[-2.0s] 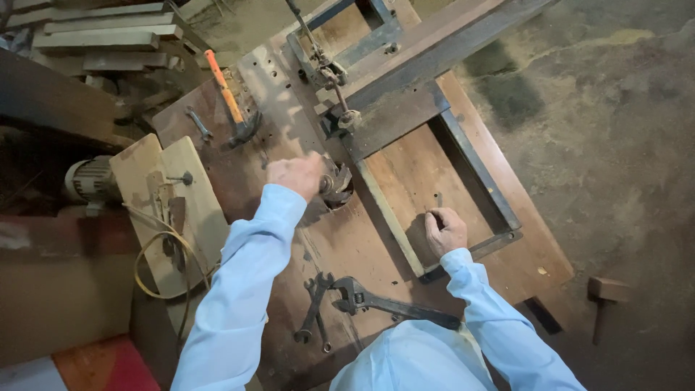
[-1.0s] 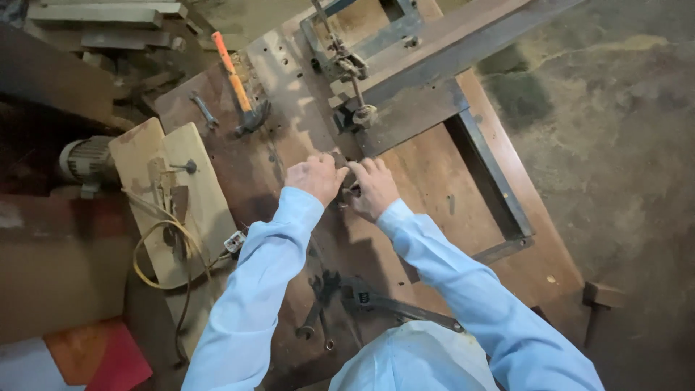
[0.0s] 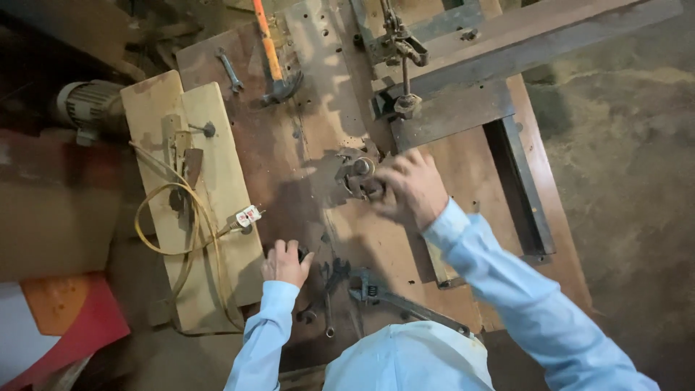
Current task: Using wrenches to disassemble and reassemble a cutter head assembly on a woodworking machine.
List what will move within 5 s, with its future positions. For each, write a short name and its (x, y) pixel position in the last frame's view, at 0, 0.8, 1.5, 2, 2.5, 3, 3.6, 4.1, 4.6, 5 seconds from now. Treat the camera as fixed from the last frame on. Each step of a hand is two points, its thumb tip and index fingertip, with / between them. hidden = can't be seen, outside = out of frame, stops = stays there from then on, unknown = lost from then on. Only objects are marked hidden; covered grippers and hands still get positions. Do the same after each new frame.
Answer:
rusty multi-blade cutter head: (361, 176) (360, 173) (359, 164) (468, 233) (481, 211) (477, 204) (475, 202) (479, 197) stops
dark metal spacer sleeve: (375, 189) (389, 254) stops
bunch of thin metal spacer rings: hidden hidden hidden hidden (360, 171) (358, 171) (356, 171) (380, 201) (439, 305) (498, 349)
left hand: (312, 255)/(294, 243) (339, 178)/(335, 171) (335, 174)/(335, 172) (402, 224)/(403, 218) (364, 181)/(356, 158) (365, 182)/(360, 159) (363, 177)/(360, 162) (381, 207)/(386, 188) (431, 306)/(444, 291) (506, 360)/(503, 332)
right hand: (376, 209)/(375, 181) (384, 167)/(392, 160) (381, 143)/(391, 146) (488, 218)/(492, 221) (509, 212)/(509, 215) (499, 208)/(505, 212) (500, 212)/(510, 209) (462, 218)/(463, 201) (451, 311)/(434, 285) (506, 354)/(484, 323)

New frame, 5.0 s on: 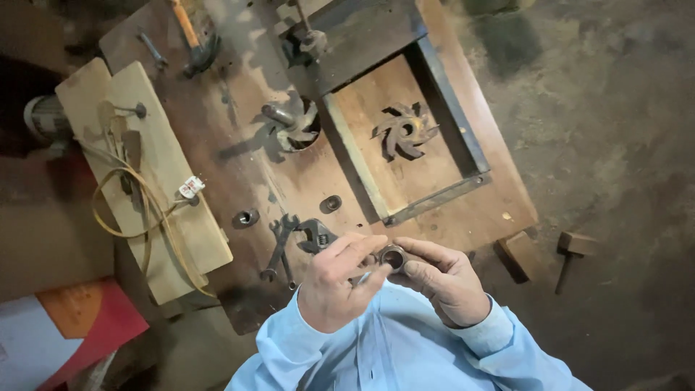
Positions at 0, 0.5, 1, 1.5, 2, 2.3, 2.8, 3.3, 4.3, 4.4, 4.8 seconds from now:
bunch of thin metal spacer rings: (392, 260) (405, 258) (399, 251) (397, 248) (396, 248) (397, 246) (389, 247) (382, 246) (377, 246) stops
left hand: (387, 264)/(383, 238) (400, 246)/(403, 246) (388, 240)/(393, 240) (387, 236)/(389, 235) (386, 235)/(386, 236) (383, 234)/(384, 237) (380, 238)/(380, 237) (369, 240)/(364, 241) (381, 243)/(371, 246) stops
right hand: (407, 264)/(393, 242) (420, 266)/(407, 240) (412, 259)/(406, 237) (404, 255)/(405, 234) (402, 259)/(402, 229) (404, 258)/(399, 226) (407, 259)/(397, 229) (407, 243)/(401, 235) (382, 246)/(386, 226) (382, 246)/(383, 230) (381, 247)/(381, 234)

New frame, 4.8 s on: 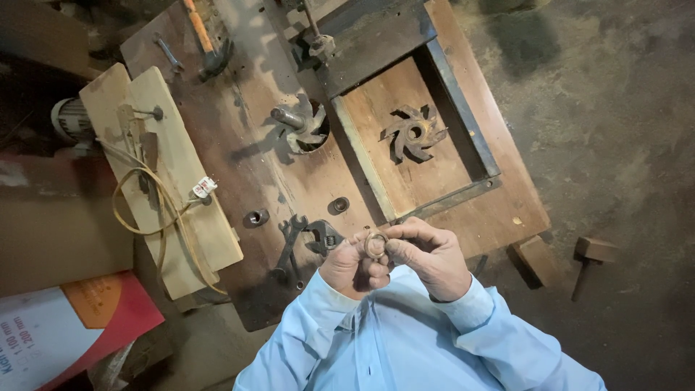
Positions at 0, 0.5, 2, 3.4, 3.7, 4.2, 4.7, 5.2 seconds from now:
bunch of thin metal spacer rings: (376, 244) (379, 248) (385, 235) (386, 226) (391, 229) (391, 233) (386, 236) (373, 239)
left hand: (386, 245)/(376, 248) (391, 244)/(382, 246) (390, 238)/(395, 231) (370, 237)/(368, 221) (383, 244)/(381, 229) (386, 245)/(375, 227) (385, 248)/(374, 226) (364, 229)/(367, 227)
right hand: (381, 246)/(382, 233) (378, 244)/(378, 242) (392, 225)/(395, 222) (402, 219)/(399, 228) (405, 219)/(400, 231) (407, 223)/(401, 235) (400, 229)/(400, 239) (386, 234)/(382, 240)

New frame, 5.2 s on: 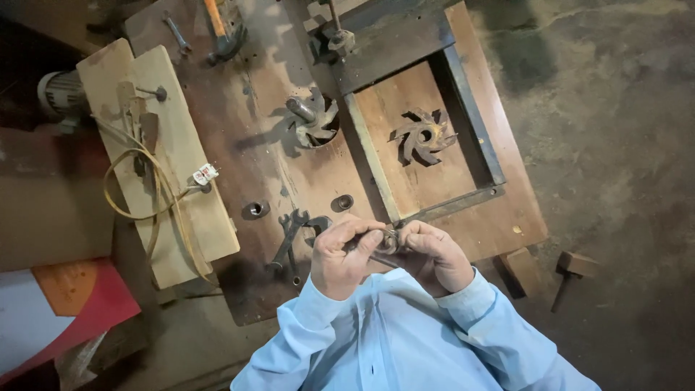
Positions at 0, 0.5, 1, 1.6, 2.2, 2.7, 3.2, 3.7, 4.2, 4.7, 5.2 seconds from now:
bunch of thin metal spacer rings: (390, 240) (390, 239) (395, 241) (395, 241) (389, 240) (394, 243) (394, 241) (396, 242) (392, 241) (379, 233) (322, 175)
left hand: (382, 230)/(384, 228) (381, 227)/(384, 225) (401, 249)/(391, 226) (401, 244)/(393, 229) (374, 238)/(380, 252) (382, 246)/(385, 231) (397, 252)/(386, 226) (396, 243)/(389, 230) (396, 244)/(389, 230) (377, 236)/(373, 222) (317, 173)/(316, 165)
right hand: (402, 236)/(397, 241) (402, 242)/(402, 239) (408, 237)/(409, 232) (409, 241)/(408, 234) (407, 242)/(407, 235) (407, 242)/(406, 235) (409, 241)/(407, 233) (409, 240)/(406, 234) (407, 242)/(403, 232) (385, 236)/(389, 223) (319, 177)/(322, 165)

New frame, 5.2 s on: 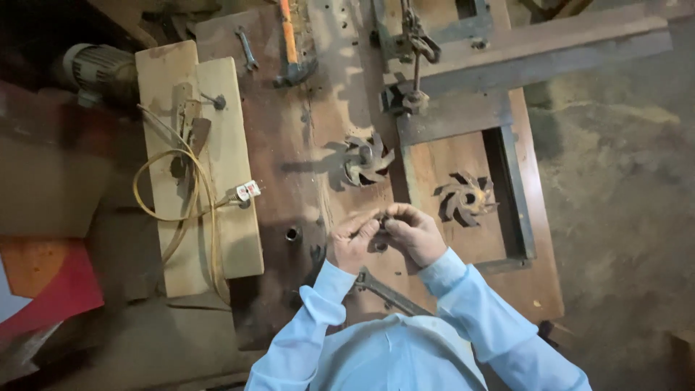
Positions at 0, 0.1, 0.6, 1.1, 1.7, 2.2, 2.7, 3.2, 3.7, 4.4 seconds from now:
bunch of thin metal spacer rings: (383, 220) (374, 194) (365, 150) (366, 152) (364, 160) stops
left hand: (381, 218)/(379, 210) (369, 194)/(369, 186) (363, 148)/(358, 143) (359, 150)/(359, 145) (360, 170)/(355, 152) (367, 170)/(360, 151) (367, 170)/(360, 150) (367, 169)/(363, 150) (369, 169)/(362, 152) (365, 182)/(350, 150)
right hand: (381, 222)/(384, 211) (372, 197)/(375, 185) (364, 150)/(363, 139) (369, 149)/(365, 141) (411, 177)/(409, 171) (457, 242)/(458, 235) (461, 236)/(460, 229) (462, 236)/(462, 229) (442, 212)/(487, 183) (451, 212)/(483, 188)

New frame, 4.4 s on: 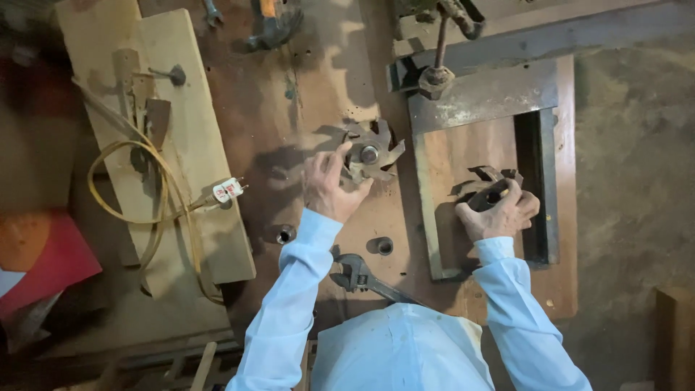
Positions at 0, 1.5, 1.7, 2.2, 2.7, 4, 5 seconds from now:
rusty multi-blade cutter head: (492, 194) (361, 156) (365, 158) (368, 157) (371, 159) (372, 147) (372, 147)
left hand: (368, 183)/(350, 147) (338, 179)/(344, 174) (338, 178)/(343, 174) (347, 176)/(345, 176) (350, 177)/(348, 179) (315, 198)/(297, 183) (295, 239)/(283, 220)
right hand: (467, 211)/(508, 185) (352, 192)/(358, 117) (355, 188)/(364, 113) (357, 188)/(371, 109) (362, 191)/(376, 117) (405, 197)/(414, 183) (387, 248)/(385, 228)

